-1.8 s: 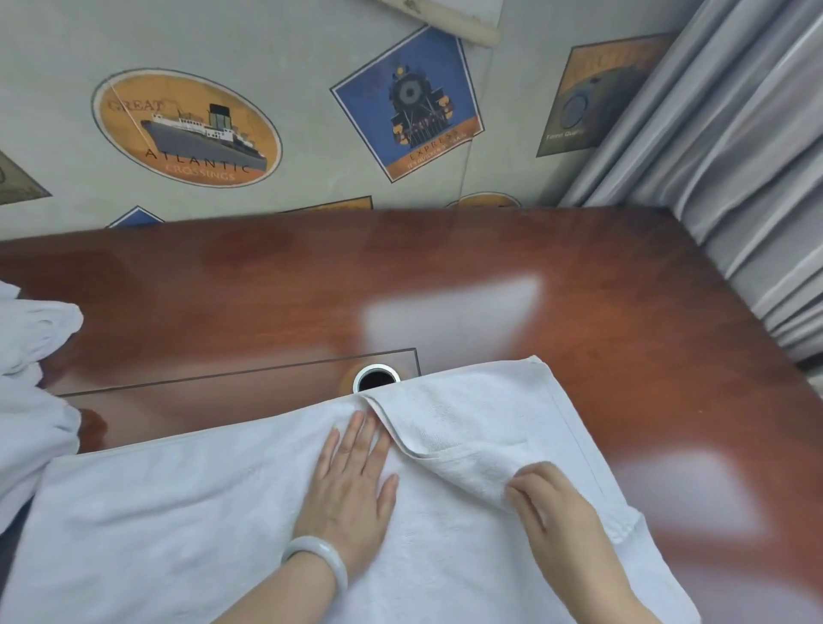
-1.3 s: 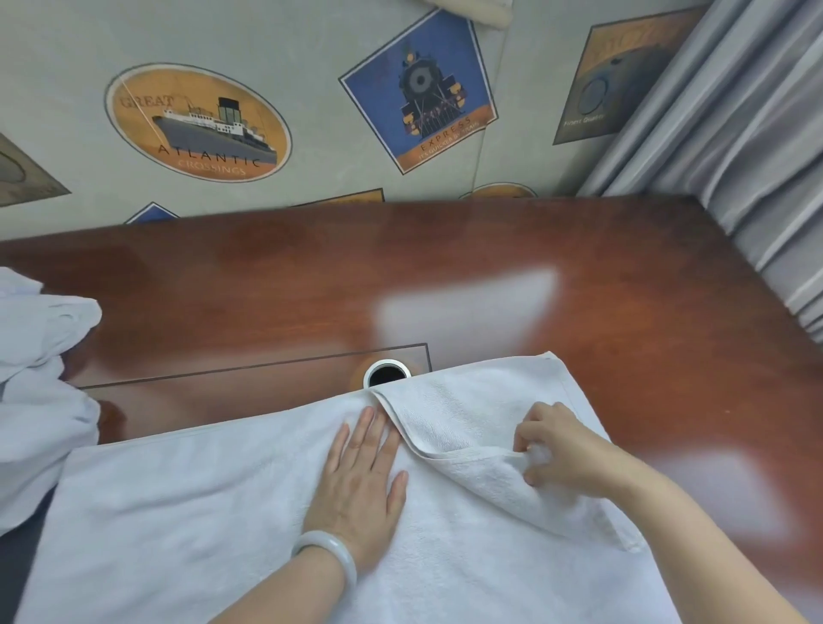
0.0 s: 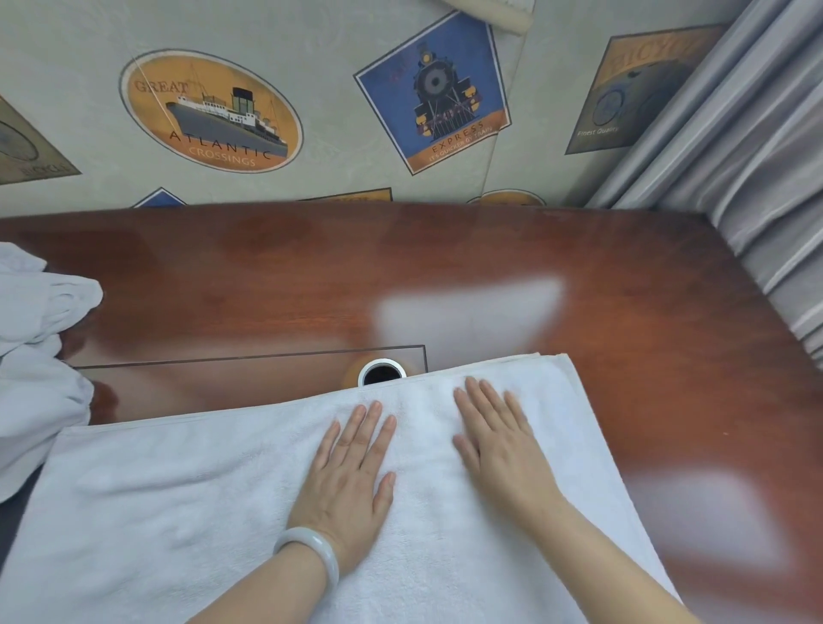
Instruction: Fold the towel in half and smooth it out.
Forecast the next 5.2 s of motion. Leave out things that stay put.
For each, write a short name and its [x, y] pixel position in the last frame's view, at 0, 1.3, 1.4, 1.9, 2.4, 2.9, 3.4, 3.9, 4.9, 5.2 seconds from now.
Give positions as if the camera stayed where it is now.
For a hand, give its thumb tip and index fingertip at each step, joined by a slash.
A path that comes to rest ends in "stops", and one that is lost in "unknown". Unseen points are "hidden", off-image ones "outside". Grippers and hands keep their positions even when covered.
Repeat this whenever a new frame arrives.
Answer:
white bath towel: [354, 521] [343, 527] [341, 521] [312, 508] [253, 587] outside outside outside [223, 596] [219, 597]
left hand: [387, 470]/[385, 419] [129, 460]/[110, 420] [109, 457]/[91, 416] [23, 552]/[16, 541] outside outside outside outside [44, 568]/[47, 511] [6, 556]/outside
right hand: [469, 421]/[467, 388] [323, 475]/[329, 427] [323, 477]/[327, 427] [328, 477]/[330, 424] [189, 611]/[201, 541] outside/[181, 567] outside outside [164, 592]/[199, 519] [164, 592]/[198, 522]

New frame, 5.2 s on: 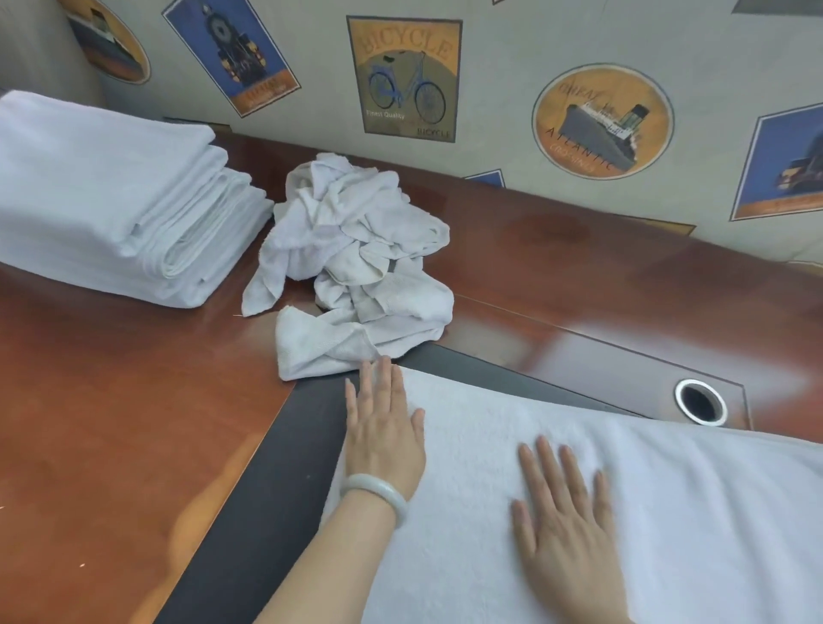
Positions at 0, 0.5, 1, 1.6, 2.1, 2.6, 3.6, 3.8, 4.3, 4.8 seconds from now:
white bath towel: [592, 521] [608, 544] [617, 559] [601, 533] [591, 529] [583, 532] [666, 595] [646, 606] [669, 623] outside
left hand: [420, 407]/[399, 368] [502, 472]/[501, 424] [623, 501]/[607, 451] [684, 510]/[671, 459] [686, 511]/[671, 459] [684, 508]/[674, 456] [689, 508]/[679, 454] [758, 565]/[747, 497] outside/[544, 561] [598, 513]/[578, 453]
right hand: [524, 493]/[530, 450] [556, 505]/[553, 459] [716, 508]/[717, 462] outside outside outside outside outside outside [741, 574]/[740, 511]

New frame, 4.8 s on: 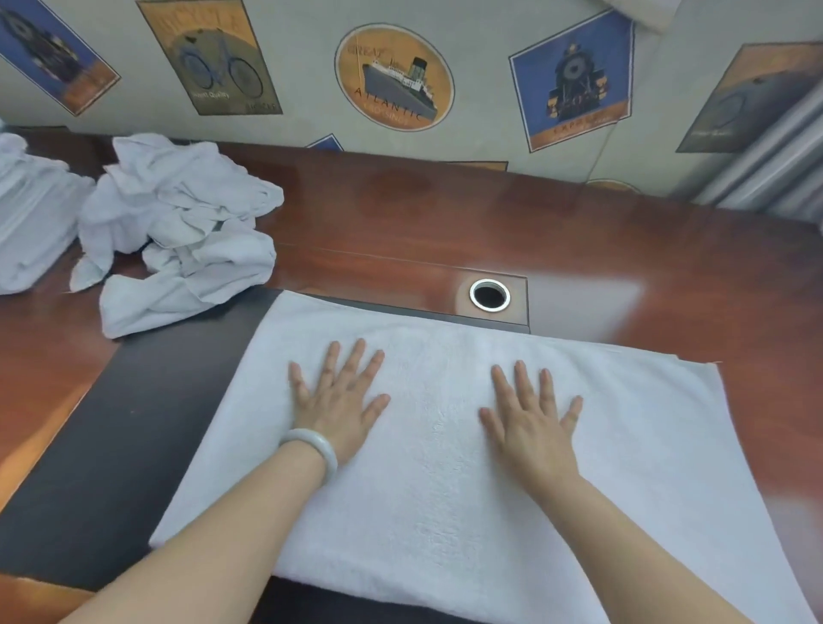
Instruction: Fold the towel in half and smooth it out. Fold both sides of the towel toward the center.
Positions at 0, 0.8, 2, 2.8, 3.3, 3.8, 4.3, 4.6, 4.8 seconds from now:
white bath towel: [476, 463] [457, 448] [410, 452] [408, 440] [383, 447] [387, 450] [383, 440] [389, 432] [391, 422]
left hand: [381, 387]/[375, 348] [390, 452]/[382, 415] [514, 507]/[522, 470] [490, 502]/[513, 461] [421, 523]/[425, 466] [447, 475]/[432, 441] [460, 374]/[434, 335] [434, 379]/[452, 345] [446, 354]/[454, 321]
right hand: [487, 405]/[499, 365] [650, 534]/[656, 493] [607, 490]/[584, 477] [513, 360]/[536, 360] [458, 346]/[463, 336] [534, 384]/[552, 348] [519, 382]/[537, 345] [511, 377]/[527, 339] [514, 355]/[529, 325]

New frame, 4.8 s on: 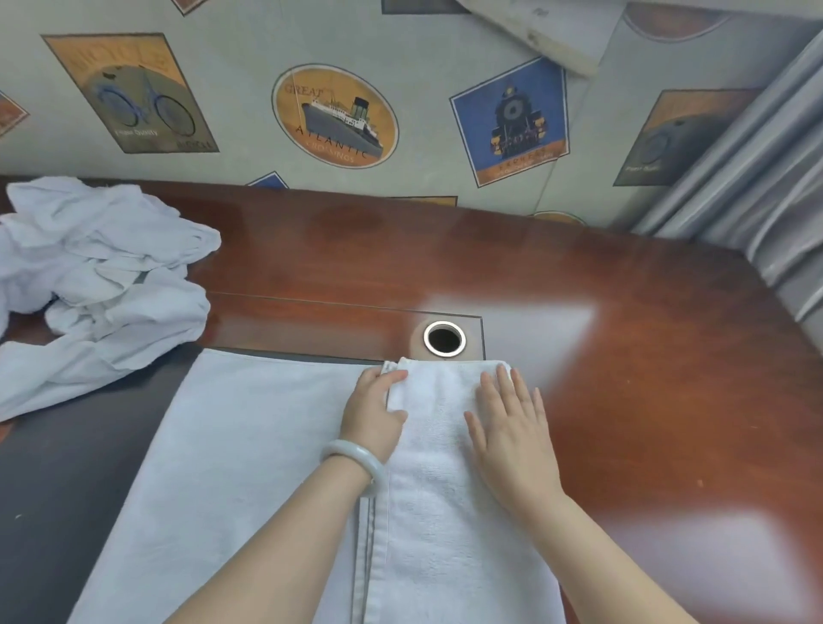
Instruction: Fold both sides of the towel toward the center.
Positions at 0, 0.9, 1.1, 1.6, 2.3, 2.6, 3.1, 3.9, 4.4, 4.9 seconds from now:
white bath towel: [341, 495] [334, 519] [333, 522] [327, 521] [328, 528] [325, 540] [328, 537] [328, 523] [336, 518] [325, 525]
left hand: [399, 410]/[407, 372] [393, 456]/[366, 422] [397, 517]/[355, 509] [367, 520]/[355, 453] [443, 604]/[432, 537] [447, 610]/[438, 539] [455, 592]/[450, 517] [412, 466]/[402, 417] [218, 502]/[207, 444] [128, 526]/[150, 513]
right hand: [471, 409]/[485, 372] [457, 413]/[484, 371] [495, 500]/[506, 449] [477, 524]/[504, 470] outside outside outside/[580, 588] [444, 422]/[460, 379] [375, 474]/[397, 428] [364, 494]/[385, 435]

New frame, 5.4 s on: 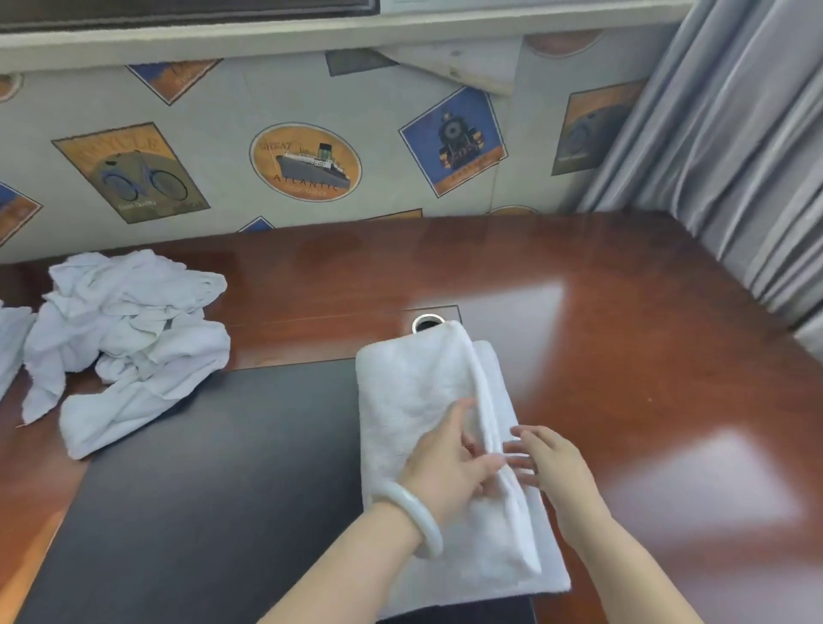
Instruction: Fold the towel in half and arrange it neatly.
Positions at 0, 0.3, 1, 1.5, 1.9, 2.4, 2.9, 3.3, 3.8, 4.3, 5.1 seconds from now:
white bath towel: [444, 470] [453, 474] [404, 517] [397, 516] [394, 514] [397, 508] [397, 502] [396, 504] [387, 500] [389, 496] [388, 503]
left hand: [498, 451]/[479, 404] [428, 458]/[429, 412] [343, 520]/[342, 502] [301, 447]/[297, 437] [296, 440]/[282, 454] [289, 421]/[301, 420] [317, 409]/[324, 392] [343, 426]/[339, 401] [481, 460]/[493, 421] [484, 461]/[494, 421] [452, 455]/[472, 418]
right hand: [526, 438]/[511, 436] [507, 451]/[517, 438] [409, 431]/[391, 399] [490, 428]/[492, 417] [498, 416]/[499, 421] [496, 409]/[488, 410] [499, 399]/[493, 389] [457, 434]/[466, 397] [483, 433]/[482, 393] [523, 503]/[526, 530] [464, 433]/[467, 403]

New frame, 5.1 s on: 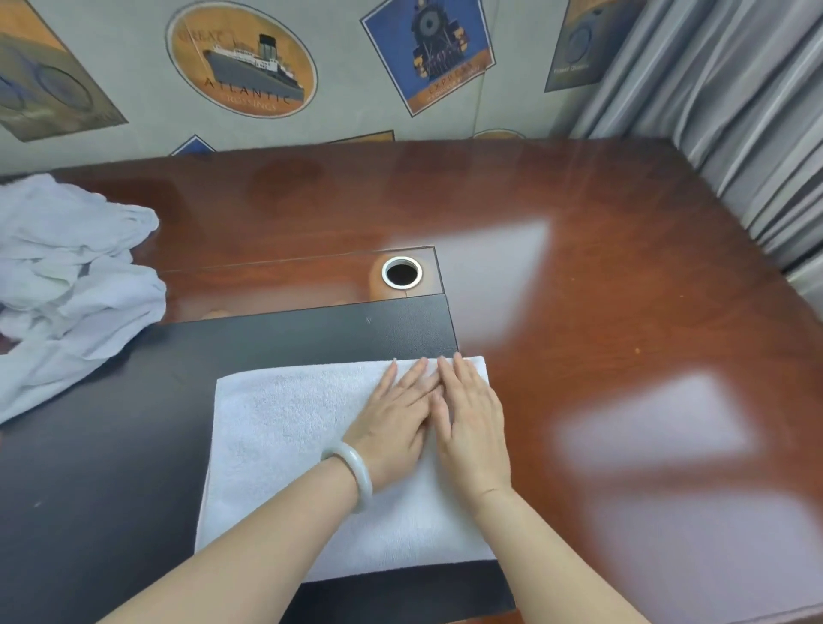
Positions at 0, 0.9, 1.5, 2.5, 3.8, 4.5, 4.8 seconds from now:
white bath towel: [354, 470] [353, 453] [341, 465] [360, 469] [303, 478] outside outside
left hand: [426, 416]/[448, 375] [240, 432]/[233, 379] [215, 563]/[198, 544] [253, 498]/[256, 450] [169, 496]/[170, 490] outside outside
right hand: [439, 393]/[442, 358] [278, 416]/[273, 375] [270, 418]/[275, 372] [434, 475]/[435, 420] [391, 400]/[393, 389] outside outside

